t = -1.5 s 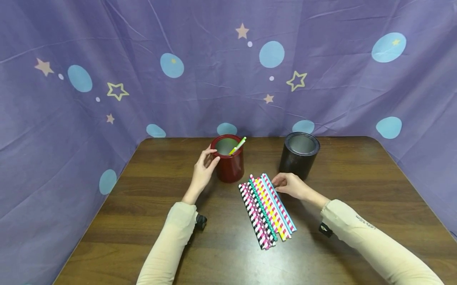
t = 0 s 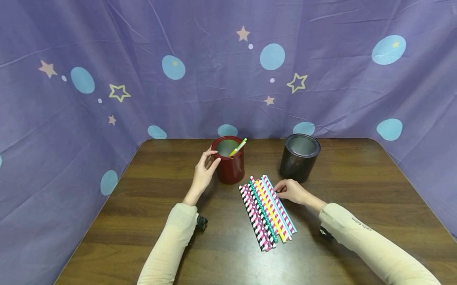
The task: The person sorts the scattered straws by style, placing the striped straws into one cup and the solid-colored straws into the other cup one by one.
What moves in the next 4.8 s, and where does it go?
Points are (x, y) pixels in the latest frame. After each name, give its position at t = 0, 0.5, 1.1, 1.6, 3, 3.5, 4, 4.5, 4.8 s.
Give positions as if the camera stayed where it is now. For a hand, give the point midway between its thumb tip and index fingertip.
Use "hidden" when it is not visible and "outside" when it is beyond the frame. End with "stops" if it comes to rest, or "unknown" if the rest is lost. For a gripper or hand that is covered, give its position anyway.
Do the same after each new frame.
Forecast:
light blue straw: (281, 203) (285, 202) (286, 203) (287, 200) (286, 187) (283, 177) (279, 166) (274, 152) (270, 146)
right hand: (270, 193) (272, 194) (272, 194) (273, 192) (275, 177) (276, 167) (273, 159) (268, 149) (264, 143)

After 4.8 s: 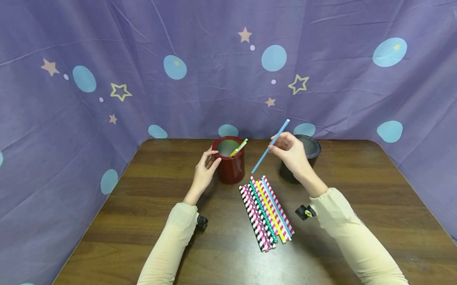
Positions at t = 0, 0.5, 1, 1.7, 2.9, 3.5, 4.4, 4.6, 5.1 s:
light blue straw: (271, 146) (266, 139) (261, 137) (251, 141) (235, 150) stops
right hand: (265, 144) (261, 137) (257, 135) (247, 139) (253, 160) (259, 174) (265, 190) (266, 191) (266, 195)

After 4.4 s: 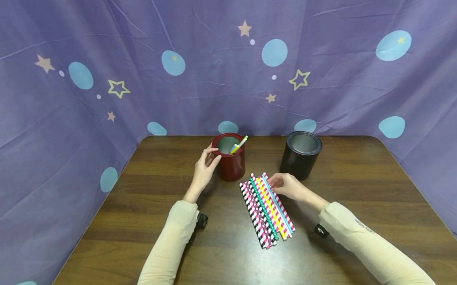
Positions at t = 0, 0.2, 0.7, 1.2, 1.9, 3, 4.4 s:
light blue straw: (277, 206) (277, 206) (277, 206) (278, 206) (278, 205) (279, 201) (278, 186)
red and white striped straw: (280, 202) (280, 202) (280, 202) (282, 203) (288, 202) (294, 198) (294, 198)
right hand: (265, 187) (266, 189) (267, 193) (267, 195) (267, 194) (266, 194) (270, 178)

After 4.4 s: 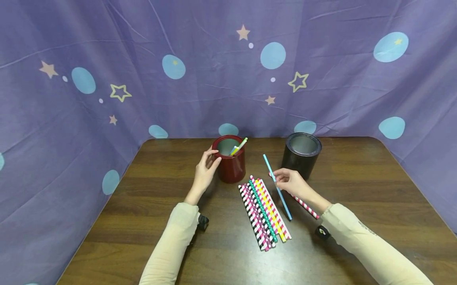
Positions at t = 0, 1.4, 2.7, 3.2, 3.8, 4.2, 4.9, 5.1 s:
light blue straw: (278, 187) (272, 151) (261, 131) (253, 135) (232, 149) hidden hidden hidden
right hand: (270, 179) (266, 149) (256, 130) (249, 134) (242, 139) (245, 145) (250, 161) (253, 165)

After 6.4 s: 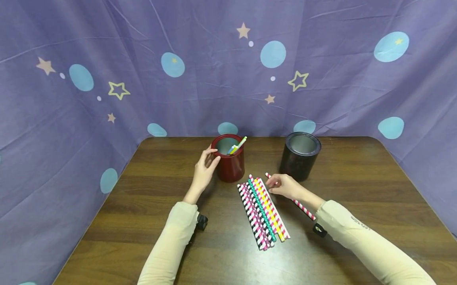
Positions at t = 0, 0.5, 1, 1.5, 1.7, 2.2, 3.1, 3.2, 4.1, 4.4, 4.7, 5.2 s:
white straw: (275, 207) (275, 207) (275, 207) (275, 207) (276, 207) (280, 207) (280, 204) (279, 204) (277, 186) (275, 178) (271, 171) (266, 157)
right hand: (263, 188) (264, 193) (264, 195) (264, 196) (264, 196) (264, 197) (266, 194) (266, 193) (268, 171) (268, 163) (264, 156) (259, 146)

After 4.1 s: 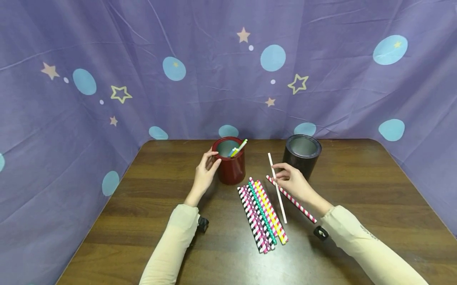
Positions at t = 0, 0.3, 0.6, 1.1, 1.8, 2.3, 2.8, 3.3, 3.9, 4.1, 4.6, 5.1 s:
white straw: (278, 188) (275, 180) (272, 173) (266, 159) (263, 141) (263, 134) (256, 136) (249, 138) (239, 146) stops
right hand: (269, 174) (269, 165) (265, 159) (260, 149) (258, 139) (258, 134) (252, 135) (244, 138) (243, 142) (247, 145) (262, 149) (285, 149)

